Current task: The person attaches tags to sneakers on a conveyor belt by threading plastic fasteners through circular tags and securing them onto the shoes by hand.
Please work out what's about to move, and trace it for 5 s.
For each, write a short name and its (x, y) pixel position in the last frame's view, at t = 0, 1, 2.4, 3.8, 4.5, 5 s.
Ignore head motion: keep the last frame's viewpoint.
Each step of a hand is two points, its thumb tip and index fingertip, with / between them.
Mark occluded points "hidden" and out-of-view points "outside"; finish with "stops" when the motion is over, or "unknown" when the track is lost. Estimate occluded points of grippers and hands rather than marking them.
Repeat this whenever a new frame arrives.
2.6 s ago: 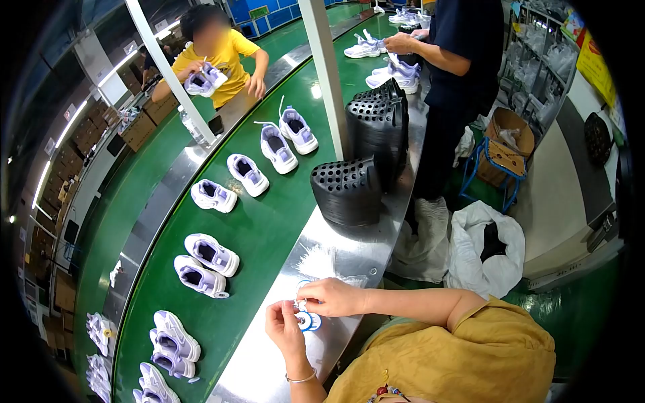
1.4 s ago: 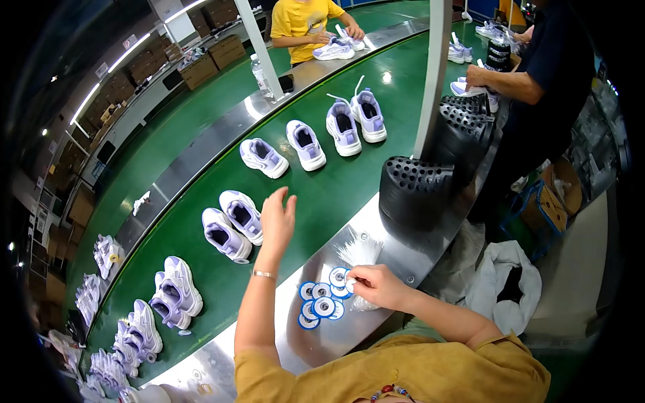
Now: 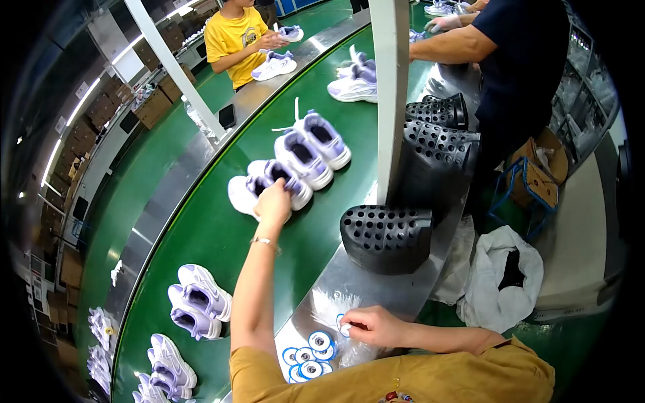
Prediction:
white and lavender sneaker: (249, 195) (241, 264) (220, 311) stops
white and lavender sneaker: (284, 181) (270, 247) (241, 298) stops
white and lavender sneaker with loose laces: (304, 159) (321, 150) stops
white and lavender sneaker with loose laces: (326, 141) (342, 128) stops
round blue and white tag: (345, 324) (353, 339) hidden hidden (237, 338) (235, 339)
left hand: (289, 191)/(285, 187) (267, 272)/(265, 261) (242, 334)/(244, 331) (239, 340)/(242, 341) (230, 346)/(229, 338) (232, 349)/(225, 340)
right hand: (348, 330)/(344, 325) (357, 346)/(353, 342) (255, 329)/(256, 327) (245, 333)/(248, 330) (236, 339)/(238, 336) (236, 344)/(235, 340)

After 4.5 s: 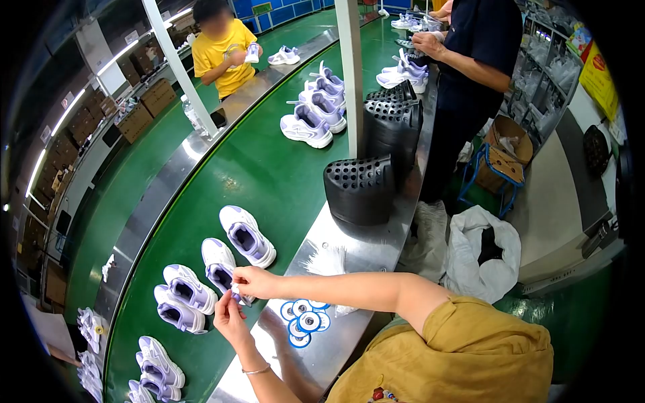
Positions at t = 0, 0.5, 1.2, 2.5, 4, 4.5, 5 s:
white and lavender sneaker: (221, 266) (219, 268) (217, 272) (219, 287) stops
round blue and white tag: (237, 293) (234, 295) (234, 302) hidden (244, 318) stops
round blue and white tag: hidden hidden hidden (313, 288) (317, 279) (302, 275) (297, 269)
left hand: (230, 299)/(230, 292) (233, 302)/(225, 294) (234, 306)/(223, 296) (220, 324)/(215, 322) (319, 282)/(304, 274) (301, 275)/(301, 275) (290, 271)/(293, 270)
right hand: (237, 289)/(238, 287) (236, 296)/(235, 292) (239, 306)/(238, 303) (332, 236)/(331, 232) (326, 232)/(324, 232) (321, 263)/(322, 263) (309, 263)/(311, 263)

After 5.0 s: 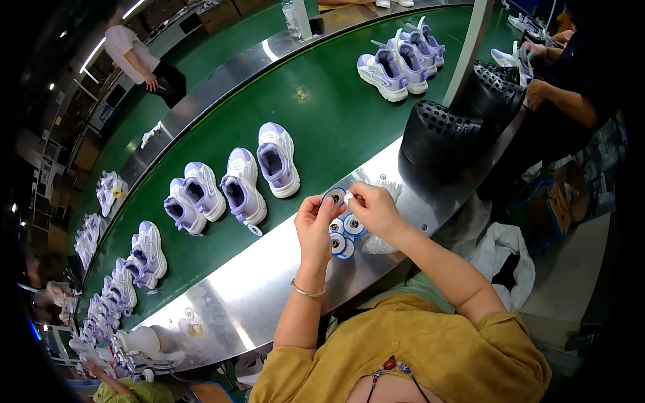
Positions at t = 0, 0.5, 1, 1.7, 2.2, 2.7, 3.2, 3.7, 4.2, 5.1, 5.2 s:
round blue and white tag: (336, 198) (344, 201) (350, 210) (412, 196) (420, 199) (421, 196) (426, 196) (434, 194) (436, 191) (433, 188) (431, 187)
left hand: (328, 198)/(331, 199) (339, 196)/(341, 191) (340, 200)/(339, 195) outside outside unknown
right hand: (351, 198)/(354, 199) (350, 197)/(349, 196) (356, 208)/(353, 208) (417, 190)/(416, 192) (427, 191)/(424, 192) (427, 192)/(426, 191) (433, 191)/(431, 192) (440, 190)/(438, 190) (442, 186)/(441, 187) (437, 186)/(435, 186) (434, 184)/(433, 183)

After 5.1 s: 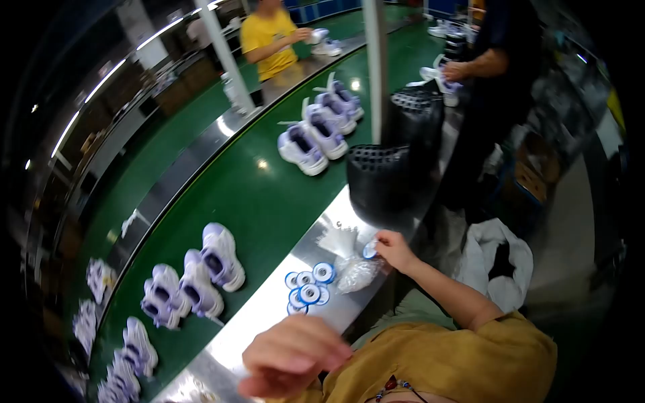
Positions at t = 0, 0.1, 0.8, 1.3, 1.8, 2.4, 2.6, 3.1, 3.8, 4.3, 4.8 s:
white and lavender sneaker with loose laces: (302, 151) (302, 151) (302, 151) (302, 151) (302, 151) (302, 151) (296, 151) (341, 95) (342, 100) stops
white and lavender sneaker with loose laces: (324, 134) (324, 134) (324, 134) (324, 134) (324, 134) (324, 134) (324, 134) (366, 87) (368, 85) (374, 81) (374, 81)
white and lavender sneaker with loose laces: (337, 116) (337, 116) (337, 116) (337, 116) (337, 116) (337, 116) (337, 116) (365, 73) hidden hidden hidden
white and lavender sneaker with loose laces: (347, 102) (347, 102) (347, 102) (347, 102) (347, 102) (347, 102) (347, 102) (375, 68) (391, 75) stops
left hand: (225, 387)/(306, 363) outside/(310, 389) (258, 398)/(253, 385) (248, 392)/(247, 383) (286, 398)/(290, 385) (284, 166)/(281, 170) (300, 157)/(293, 162) (357, 113)/(352, 107) (283, 191)/(288, 177) (290, 277)/(300, 287) (270, 283)/(282, 296)

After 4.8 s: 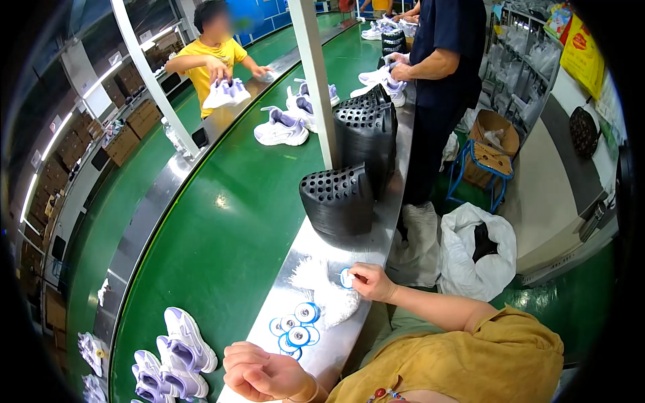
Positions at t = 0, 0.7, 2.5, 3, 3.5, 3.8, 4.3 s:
left hand: (247, 368)/(265, 374) (251, 351)/(264, 357) (250, 353)/(259, 358) unknown

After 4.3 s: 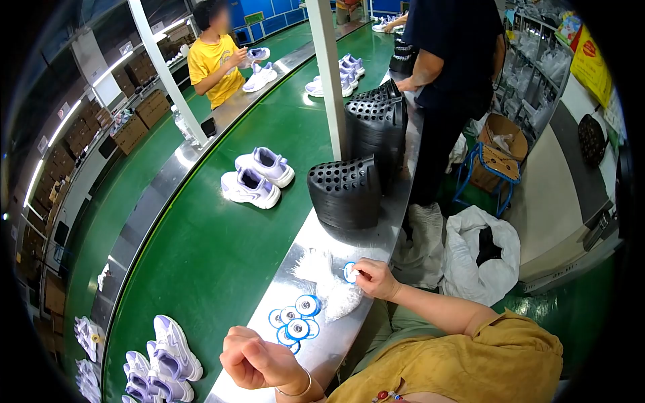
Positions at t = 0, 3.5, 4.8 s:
left hand: (246, 343)/(256, 351) (238, 339)/(257, 352) (227, 316)/(247, 327)

